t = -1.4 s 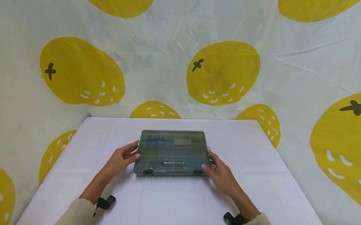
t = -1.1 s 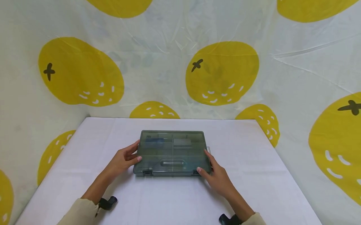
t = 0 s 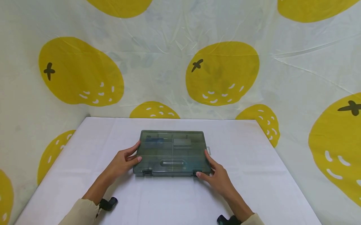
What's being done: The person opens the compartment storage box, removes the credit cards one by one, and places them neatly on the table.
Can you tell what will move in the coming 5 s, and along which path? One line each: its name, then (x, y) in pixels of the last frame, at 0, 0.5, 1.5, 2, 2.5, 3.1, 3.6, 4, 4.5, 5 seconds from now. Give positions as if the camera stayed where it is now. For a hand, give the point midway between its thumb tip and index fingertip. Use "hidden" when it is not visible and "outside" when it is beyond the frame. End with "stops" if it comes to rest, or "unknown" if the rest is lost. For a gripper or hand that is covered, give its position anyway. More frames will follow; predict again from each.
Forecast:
right hand: (205, 162) (205, 164) (206, 166) (210, 159) (186, 155) (160, 160) (153, 162) stops

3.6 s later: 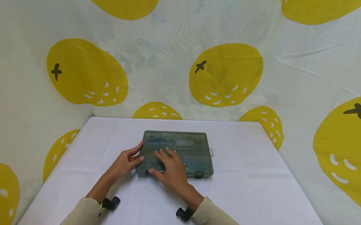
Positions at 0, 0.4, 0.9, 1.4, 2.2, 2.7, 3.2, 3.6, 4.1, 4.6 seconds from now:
right hand: (156, 162) (156, 162) (156, 161) (156, 161) (155, 161) (155, 165) (156, 166) (157, 166) (166, 170) (180, 172)

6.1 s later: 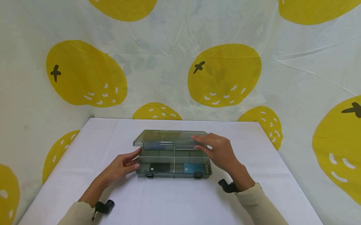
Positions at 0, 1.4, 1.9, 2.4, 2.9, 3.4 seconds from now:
right hand: (197, 145) (218, 108) (214, 109) (212, 112) (210, 115) (209, 118)

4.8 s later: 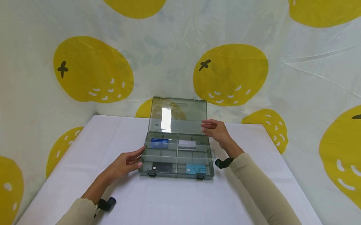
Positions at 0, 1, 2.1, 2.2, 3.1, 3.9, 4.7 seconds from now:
silver-white card with black stripe: (187, 145) (187, 145) (186, 141) (186, 141) (198, 134) (219, 131) (225, 135)
right hand: (206, 126) (191, 137) (193, 137) (193, 137) (209, 131) (231, 129) (236, 132)

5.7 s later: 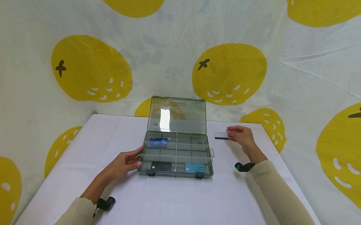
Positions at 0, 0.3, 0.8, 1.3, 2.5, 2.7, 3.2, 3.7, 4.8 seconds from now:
dark blue VIP card: (159, 142) (159, 142) (159, 142) (159, 142) (157, 142) (158, 142) (156, 142) (155, 140) (164, 133)
right hand: (232, 129) (220, 125) (196, 124) (176, 129) (157, 134) (158, 133) (157, 133) (161, 133) (173, 130)

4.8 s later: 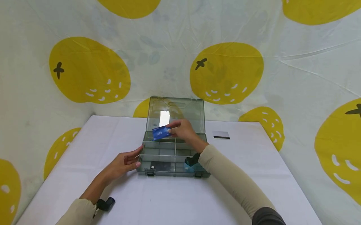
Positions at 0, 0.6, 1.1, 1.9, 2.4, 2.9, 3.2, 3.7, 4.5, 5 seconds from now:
dark blue VIP card: (162, 133) (182, 129) (200, 129) (221, 136) (223, 144) stops
right hand: (171, 130) (192, 127) (211, 127) (232, 134) (234, 140) (235, 142) (237, 142) (230, 139) (204, 156) (194, 158)

